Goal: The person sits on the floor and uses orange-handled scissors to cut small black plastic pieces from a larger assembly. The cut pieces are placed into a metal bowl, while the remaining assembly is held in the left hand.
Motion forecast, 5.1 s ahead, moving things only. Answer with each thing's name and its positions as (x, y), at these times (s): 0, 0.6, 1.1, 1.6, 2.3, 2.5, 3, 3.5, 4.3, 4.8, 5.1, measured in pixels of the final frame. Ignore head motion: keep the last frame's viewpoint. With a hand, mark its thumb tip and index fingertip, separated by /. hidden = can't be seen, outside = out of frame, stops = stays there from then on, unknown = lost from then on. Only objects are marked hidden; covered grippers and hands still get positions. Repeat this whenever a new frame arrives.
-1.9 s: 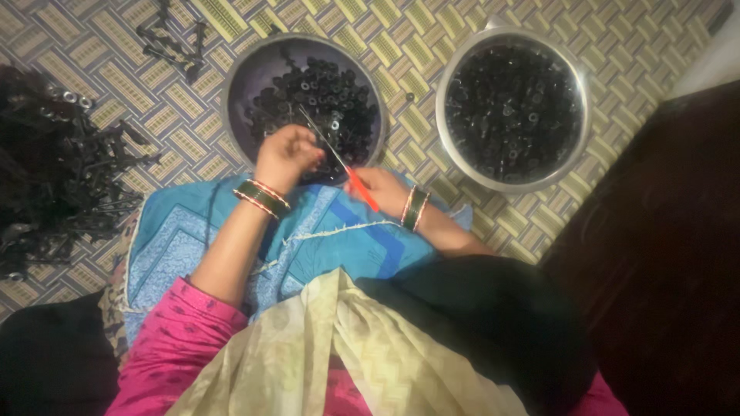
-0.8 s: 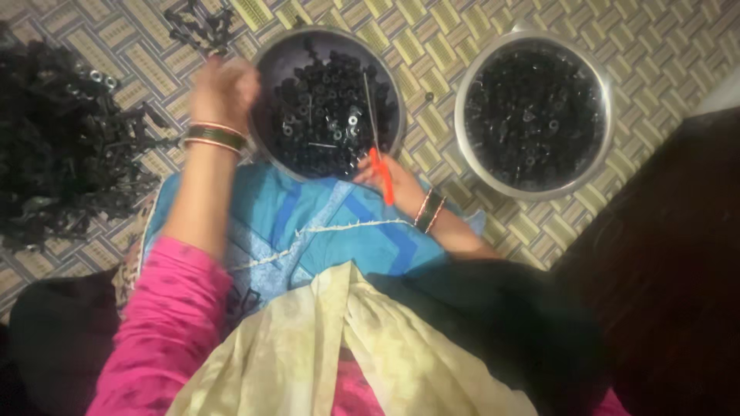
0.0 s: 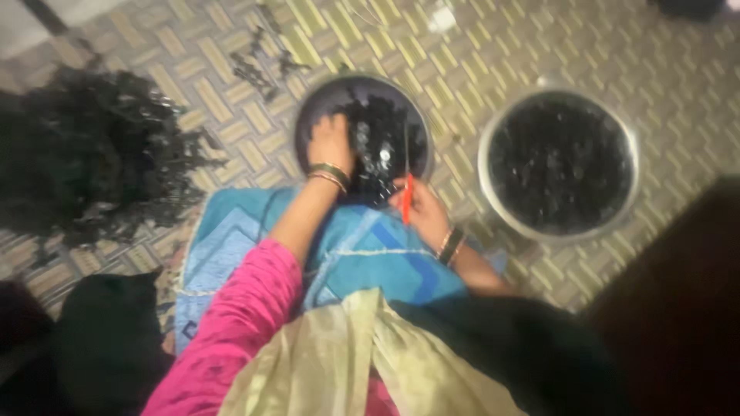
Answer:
orange-handled scissors: (408, 173) (413, 177) (400, 191) (400, 196) (399, 194) (399, 191) (409, 191) (402, 201) (402, 194) (407, 191) (411, 190)
black plastic ring cluster: hidden (353, 147) (369, 158) (369, 161) (368, 168) (374, 177) (363, 152) (372, 158) (382, 167) (386, 176) (284, 88)
left hand: (349, 144)/(340, 119) (365, 156)/(364, 142) (381, 170)/(372, 156) (382, 177)/(368, 165) (381, 187)/(381, 169) (383, 194)/(386, 177) (368, 166)/(368, 153) (375, 170)/(369, 163) (380, 180)/(380, 169) (381, 194)/(389, 171) (294, 97)/(288, 98)
right hand: (400, 206)/(399, 184) (411, 202)/(407, 200) (399, 222)/(414, 211) (400, 217)/(409, 212) (403, 208)/(403, 214) (406, 210)/(407, 212) (406, 216)/(417, 217) (400, 225)/(416, 219) (403, 220)/(402, 217) (406, 217)/(409, 218) (413, 214)/(410, 218)

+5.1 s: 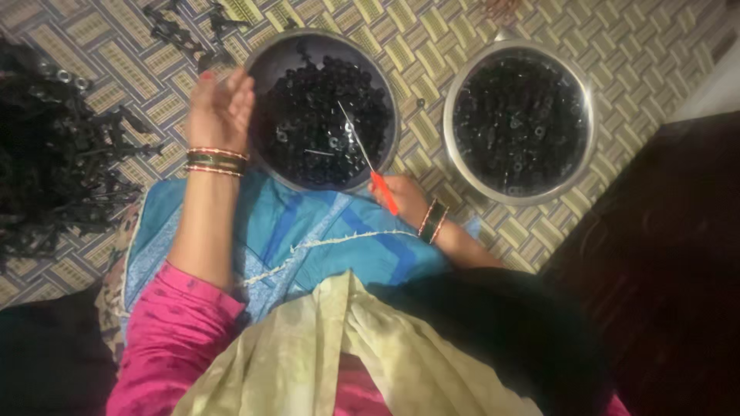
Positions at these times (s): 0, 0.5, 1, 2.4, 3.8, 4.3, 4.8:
black plastic ring cluster: hidden hidden (294, 123) (327, 143) (323, 142) (336, 149) (342, 151)
left hand: (229, 73)/(222, 75) (288, 127)/(285, 118) (313, 133)/(293, 113) (339, 163)/(336, 141) (328, 150)/(322, 140) (336, 158)/(331, 150) (342, 166)/(341, 154)
right hand: (375, 191)/(372, 195) (371, 190)/(371, 199) (371, 189)/(369, 194) (364, 201)/(374, 195) (365, 206)/(383, 203) (363, 209)/(375, 199) (369, 204)/(370, 203)

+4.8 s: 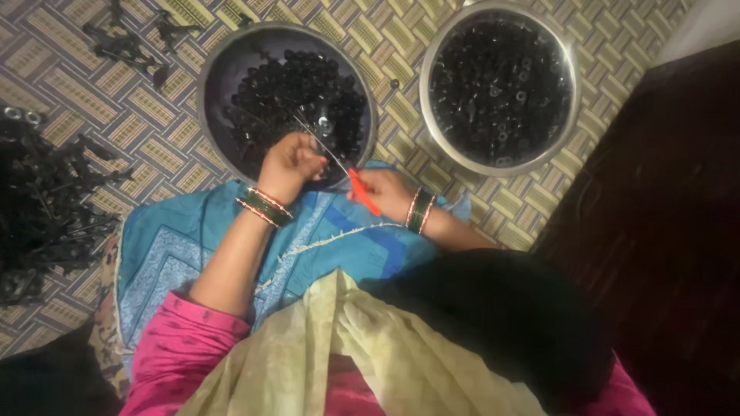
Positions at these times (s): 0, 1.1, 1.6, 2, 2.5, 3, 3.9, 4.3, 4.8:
black plastic ring cluster: (317, 146) (193, 60) hidden hidden hidden hidden hidden hidden hidden
black plastic ring cluster: hidden hidden hidden (267, 131) (272, 130) (267, 130) (293, 146) (293, 143) (298, 149)
left hand: (319, 160)/(316, 149) (223, 72)/(205, 58) (242, 124)/(244, 115) (277, 142)/(269, 128) (291, 136)/(283, 130) (286, 133)/(283, 128) (311, 157)/(304, 143) (309, 153)/(298, 140) (313, 161)/(311, 140)
right hand: (351, 196)/(353, 194) (360, 185)/(355, 186) (358, 184)/(353, 185) (353, 186)/(349, 184) (352, 185)/(354, 190) (351, 188)/(352, 183) (340, 199)/(354, 185) stops

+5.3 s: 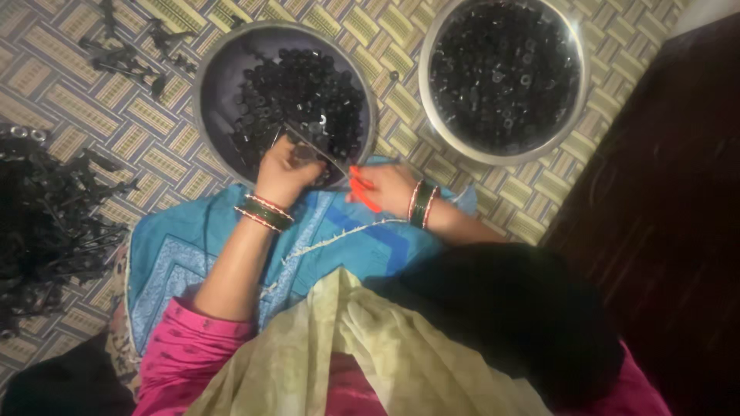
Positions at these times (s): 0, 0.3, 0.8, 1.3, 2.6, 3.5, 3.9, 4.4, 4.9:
orange-handled scissors: (341, 168) (342, 166) (348, 159) (345, 169) (345, 166) (350, 152) (355, 149) (344, 167) (334, 156)
black plastic ring cluster: (304, 150) (308, 152) (288, 140) (299, 139) (314, 145) (186, 70) hidden hidden hidden
left hand: (319, 166)/(316, 143) (323, 175)/(319, 151) (303, 150)/(303, 147) (303, 147)/(296, 141) (316, 157)/(311, 142) (217, 83)/(206, 74) (299, 152)/(294, 140) (298, 142)/(294, 131) (310, 141)/(299, 129)
right hand: (349, 191)/(353, 188) (348, 196)/(358, 191) (354, 185)/(351, 184) (351, 197)/(359, 191) (357, 189)/(353, 191) (362, 178)/(357, 178) (363, 175)/(361, 177) (345, 194)/(357, 175) (340, 178)/(345, 170)

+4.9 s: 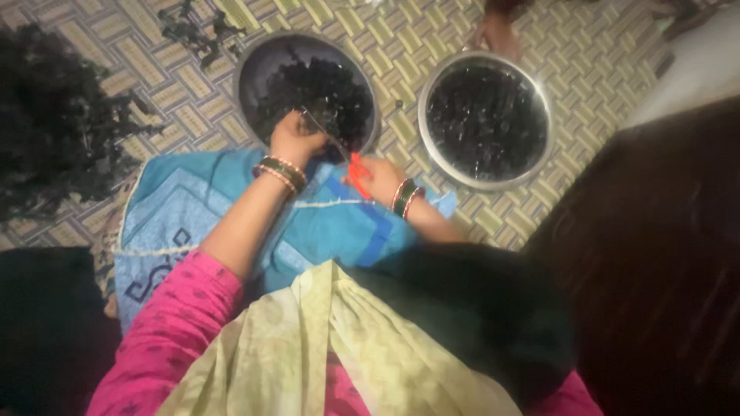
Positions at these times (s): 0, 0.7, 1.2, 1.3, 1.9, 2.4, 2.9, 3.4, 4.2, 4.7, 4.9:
orange-handled scissors: (345, 154) (345, 155) (345, 146) (345, 147) (349, 154) (343, 156) (345, 153) (349, 154) (374, 112) (362, 125) (356, 140)
black plastic ring cluster: (311, 122) (318, 138) (322, 139) (322, 139) (302, 119) (312, 128) (302, 115) hidden hidden hidden hidden
black plastic ring cluster: hidden hidden hidden hidden hidden hidden hidden hidden (332, 141) (314, 118) (305, 99)
left hand: (325, 137)/(317, 125) (325, 152)/(320, 132) (332, 155)/(332, 143) (332, 156)/(331, 146) (309, 129)/(307, 122) (319, 137)/(314, 129) (304, 123)/(302, 114) (268, 110)/(271, 98) (336, 147)/(333, 132) (322, 126)/(320, 121) (315, 107)/(309, 101)
right hand: (347, 173)/(351, 170) (347, 178)/(357, 168) (348, 174)/(356, 154) (347, 174)/(358, 161) (348, 177)/(363, 179) (349, 178)/(352, 179) (350, 179)/(356, 181) (355, 180)/(353, 179) (348, 135)/(352, 131) (353, 150)/(354, 149) (360, 169)/(360, 166)

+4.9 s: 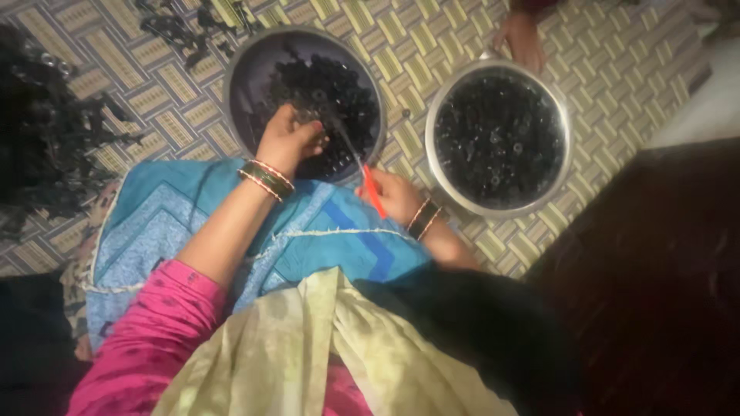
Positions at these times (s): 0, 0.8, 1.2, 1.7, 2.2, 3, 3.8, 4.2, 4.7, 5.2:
orange-handled scissors: (360, 162) (346, 170) (344, 171) (346, 165) (355, 168) (350, 174) (341, 170) (345, 170) (347, 168) (368, 155)
black plastic ring cluster: (308, 118) (312, 135) (312, 140) (307, 139) (292, 114) (302, 114) (311, 140) (318, 145) (321, 151) hidden
left hand: (318, 127)/(311, 119) (324, 155)/(318, 142) (323, 162)/(322, 149) (317, 158)/(318, 140) (299, 132)/(304, 114) (304, 128)/(301, 119) (318, 150)/(313, 138) (322, 157)/(320, 144) (324, 172)/(326, 146) (297, 110)/(294, 113)
right hand: (362, 193)/(363, 188) (345, 198)/(359, 198) (348, 193)/(347, 197) (348, 194)/(346, 196) (354, 196)/(351, 193) (351, 202)/(359, 201) (344, 198)/(358, 200) (345, 198)/(347, 197) (348, 193)/(347, 194) (366, 180)/(361, 181)

